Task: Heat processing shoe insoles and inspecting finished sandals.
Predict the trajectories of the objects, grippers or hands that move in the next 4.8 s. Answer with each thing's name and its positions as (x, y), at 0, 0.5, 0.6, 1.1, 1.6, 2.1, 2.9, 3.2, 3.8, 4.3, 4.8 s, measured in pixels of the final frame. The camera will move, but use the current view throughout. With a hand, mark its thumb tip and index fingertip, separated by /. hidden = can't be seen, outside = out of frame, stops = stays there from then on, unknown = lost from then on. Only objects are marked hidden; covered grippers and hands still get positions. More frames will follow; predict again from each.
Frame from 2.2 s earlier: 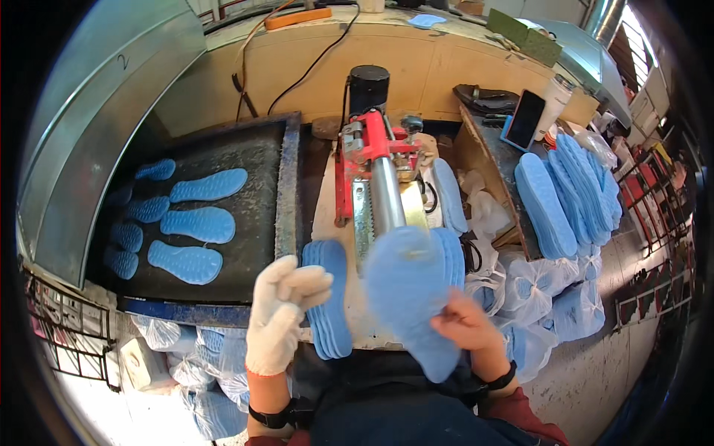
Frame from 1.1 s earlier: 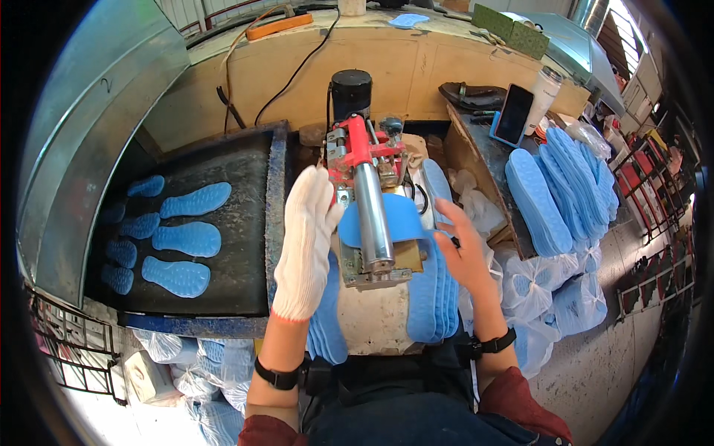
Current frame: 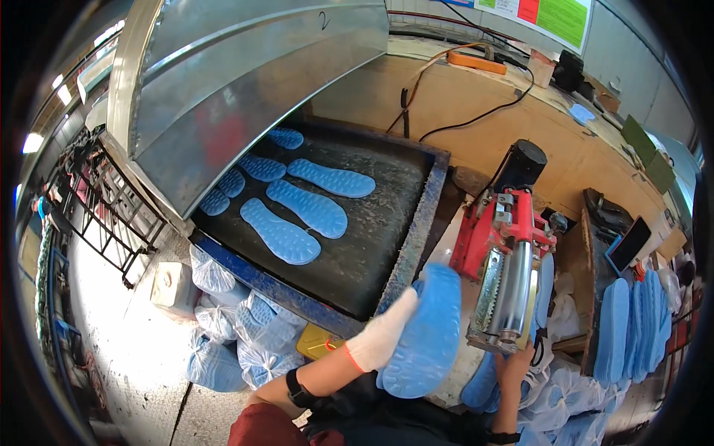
blue insole: (425, 332) (337, 152) (339, 150) (329, 148) stops
blue insole: (480, 381) (480, 381) (480, 381) (507, 350) (536, 301) (526, 297) (442, 320) (408, 330) (372, 272) (346, 263) (346, 263)
blue insole: (414, 341) (414, 341) (414, 341) (414, 341) (414, 341) (414, 341) (414, 341) (414, 341) (428, 339) (408, 332) (429, 344)
left hand: (415, 294)/(440, 302) (331, 148)/(348, 161) (349, 142)/(354, 155) (391, 311)/(401, 300) (412, 331)/(426, 318) (460, 285)/(467, 243) (426, 296)/(443, 298) (369, 288)/(397, 289) (341, 268)/(312, 256) (297, 285)/(291, 262) (302, 290)/(302, 263)
right hand: (500, 354)/(520, 333) (499, 355)/(516, 338) (500, 354)/(516, 337) (506, 347)/(516, 342) (540, 326)/(540, 302) (526, 341)/(543, 330) (483, 351)/(488, 346) (431, 343)/(441, 324) (424, 346)/(451, 315) (396, 339)/(428, 307) (427, 349)/(440, 330)

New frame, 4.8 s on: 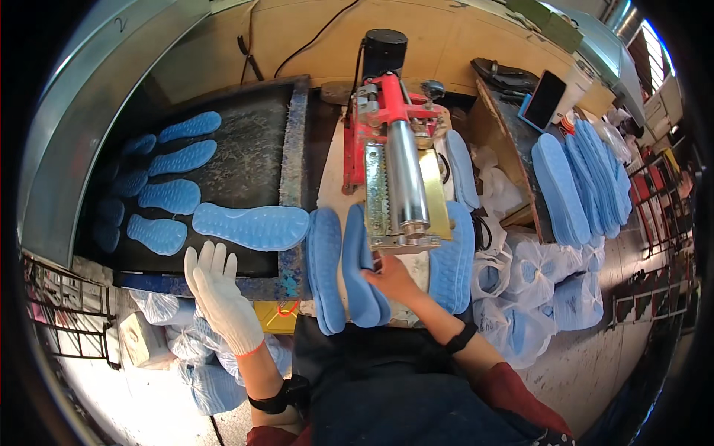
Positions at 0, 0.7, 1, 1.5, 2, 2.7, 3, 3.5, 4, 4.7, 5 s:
blue insole: (359, 268) (413, 292) (460, 233) (410, 178) (396, 184) (358, 281) (272, 183) (240, 184) (230, 181) stops
blue insole: (448, 259) (448, 259) (448, 259) (448, 259) (448, 259) (448, 259) (448, 259) (441, 274) (473, 208) (416, 180) (419, 181)
left hand: (194, 272)/(191, 247) (202, 266)/(195, 238) (202, 264)/(198, 232) (344, 145)/(350, 112) (339, 172)/(335, 146) (318, 245)/(355, 238) (221, 179)/(245, 165) (191, 183)/(203, 184) (261, 232)/(265, 197) (337, 143)/(338, 114) (335, 153)/(334, 136)
right hand: (363, 273)/(368, 249) (388, 261)/(396, 250) (475, 231)/(478, 205) (473, 205)/(478, 183) (440, 256)/(461, 226) (450, 256)/(468, 223) (452, 255)/(469, 224) (448, 252)/(462, 226) (494, 206)/(498, 187) (466, 224)/(476, 196) (448, 246)/(454, 227)

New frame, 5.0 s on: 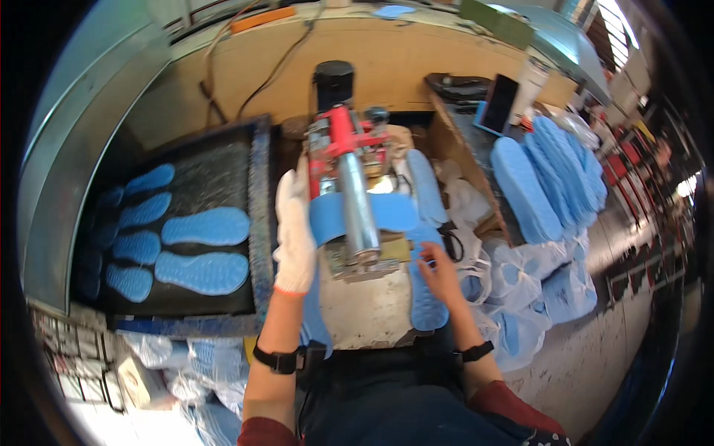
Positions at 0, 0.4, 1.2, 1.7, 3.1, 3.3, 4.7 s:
blue insole: (359, 214) (321, 255) (202, 184) (186, 196) stops
blue insole: (316, 318) (316, 318) (295, 298) (334, 280) (379, 198) (381, 196) (207, 155)
blue insole: (427, 281) (427, 281) (427, 281) (427, 281) (427, 281) (427, 281) (423, 303)
left hand: (290, 193)/(290, 175) (277, 231)/(305, 219) (181, 180)/(199, 171) (183, 184)/(187, 172) (260, 215)/(273, 181) (266, 163)/(296, 148) (205, 146)/(207, 150)
right hand: (419, 264)/(423, 244) (408, 269)/(411, 251) (315, 307)/(325, 261) (356, 291)/(353, 265) (423, 216)/(409, 194) (440, 226)/(444, 208) (426, 264)/(430, 244)

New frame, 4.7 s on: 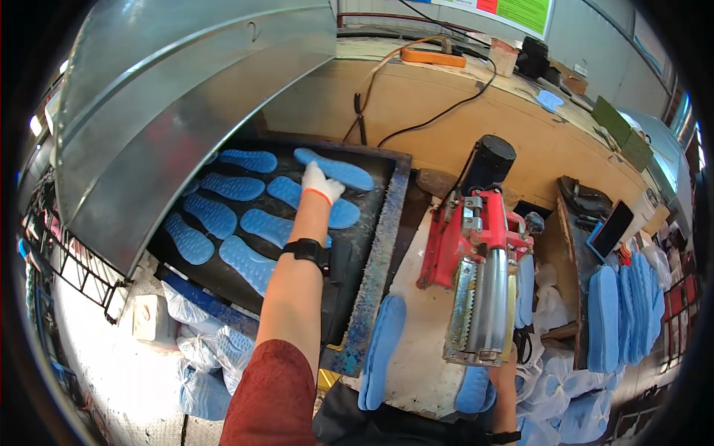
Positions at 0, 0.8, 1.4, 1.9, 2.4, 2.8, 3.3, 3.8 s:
blue insole: (335, 169) (348, 183) stops
blue insole: (474, 386) (424, 378) (467, 289) (405, 333) (441, 306) (452, 301) (421, 327) (413, 378)
left hand: (332, 158)/(331, 161) (415, 365)/(421, 346) (433, 299)/(451, 275) (396, 312)/(407, 281) (429, 315)/(425, 287) (434, 312)/(424, 283) (391, 303)/(404, 288) (388, 358)/(391, 328)
right hand: (491, 351)/(501, 334) (436, 370)/(436, 360) (473, 349)/(471, 346) (474, 349)/(471, 346) (474, 348)/(471, 346) (474, 349)/(471, 347) (473, 351)/(470, 348) (418, 416)/(407, 383)

